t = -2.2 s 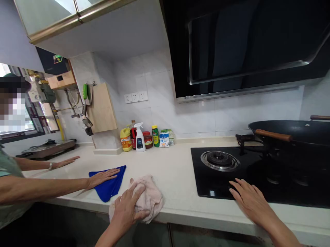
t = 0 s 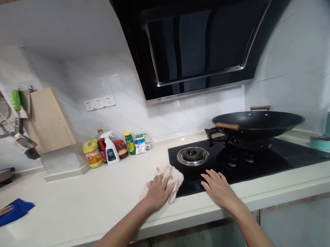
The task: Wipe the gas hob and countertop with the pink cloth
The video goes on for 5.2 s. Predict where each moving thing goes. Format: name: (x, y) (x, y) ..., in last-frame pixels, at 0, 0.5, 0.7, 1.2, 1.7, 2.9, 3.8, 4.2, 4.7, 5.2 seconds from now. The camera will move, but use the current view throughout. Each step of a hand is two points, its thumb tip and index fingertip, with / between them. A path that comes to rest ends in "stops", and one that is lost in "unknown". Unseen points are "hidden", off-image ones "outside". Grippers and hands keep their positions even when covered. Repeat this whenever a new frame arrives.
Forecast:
pink cloth: (166, 183) (148, 203) (153, 194) (167, 170) (180, 196) (183, 194) (190, 180) (185, 189) (181, 188) (222, 176)
left hand: (172, 185)/(172, 177) (148, 200)/(147, 184) (154, 192)/(153, 179) (170, 165)/(168, 163) (185, 197)/(184, 191) (188, 196)/(189, 185) (201, 179)/(199, 172) (187, 173)/(188, 163) (174, 162)/(177, 163) (175, 167)/(178, 168)
right hand: (203, 182)/(202, 176) (204, 183)/(203, 176) (204, 183)/(204, 176) (205, 183)/(204, 176) (205, 184)/(204, 177) (204, 184)/(204, 178) (204, 183)/(205, 175) (204, 182)/(204, 174) (176, 191)/(176, 182) (215, 169)/(218, 170)

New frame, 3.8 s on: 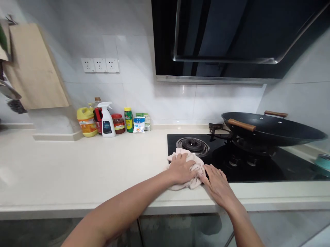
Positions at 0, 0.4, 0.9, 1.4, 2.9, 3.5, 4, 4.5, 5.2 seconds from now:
pink cloth: (187, 169) (182, 178) (177, 176) (220, 171) (196, 191) (207, 201) (208, 204) (207, 190) (202, 167)
left hand: (200, 171)/(198, 164) (187, 163)/(189, 153) (174, 149)/(177, 150) (175, 153)/(177, 155) (179, 156)/(180, 161) (181, 160)/(181, 166) (181, 160)/(181, 165) (182, 162)/(182, 166) (186, 172)/(186, 157)
right hand: (201, 175)/(202, 167) (202, 175)/(202, 166) (171, 177)/(172, 168) (215, 164)/(216, 165) (187, 197)/(189, 191) (207, 211)/(199, 187) (205, 211)/(197, 192) (202, 168)/(203, 160) (194, 155)/(193, 149)

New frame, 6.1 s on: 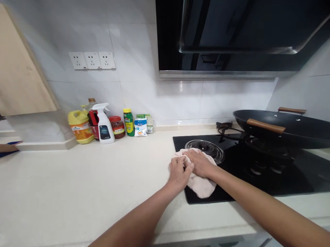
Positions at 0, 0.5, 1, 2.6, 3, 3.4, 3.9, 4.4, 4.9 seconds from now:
pink cloth: (197, 174) (193, 172) (185, 172) hidden (177, 162) (187, 156) (188, 157) (196, 145) (199, 151)
left hand: (191, 165)/(187, 160) (180, 156)/(177, 150) (184, 160)/(183, 152) (197, 173)/(195, 171) (203, 177)/(200, 179) (204, 183)/(200, 181) (205, 187)/(202, 182) stops
right hand: (185, 162)/(183, 154) (178, 163)/(176, 157) (170, 165)/(168, 161) unknown

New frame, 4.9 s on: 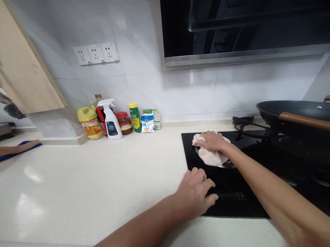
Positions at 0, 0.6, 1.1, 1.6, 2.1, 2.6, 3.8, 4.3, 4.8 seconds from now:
right hand: (195, 143)/(200, 140) (193, 144)/(196, 142) (209, 134)/(211, 136) (197, 141)/(201, 142) (198, 141)/(201, 141) (209, 135)/(214, 136) (194, 145)/(197, 144) (193, 151)/(198, 153) (192, 148)/(196, 145)

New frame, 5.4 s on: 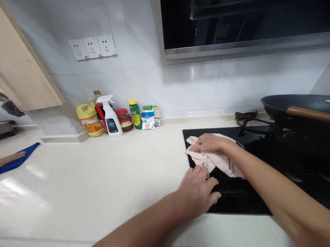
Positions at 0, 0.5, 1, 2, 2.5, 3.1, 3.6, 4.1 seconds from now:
pink cloth: (213, 155) (213, 152) (212, 148) (210, 140) stops
right hand: (190, 148)/(203, 153) (198, 134)/(199, 138) unknown

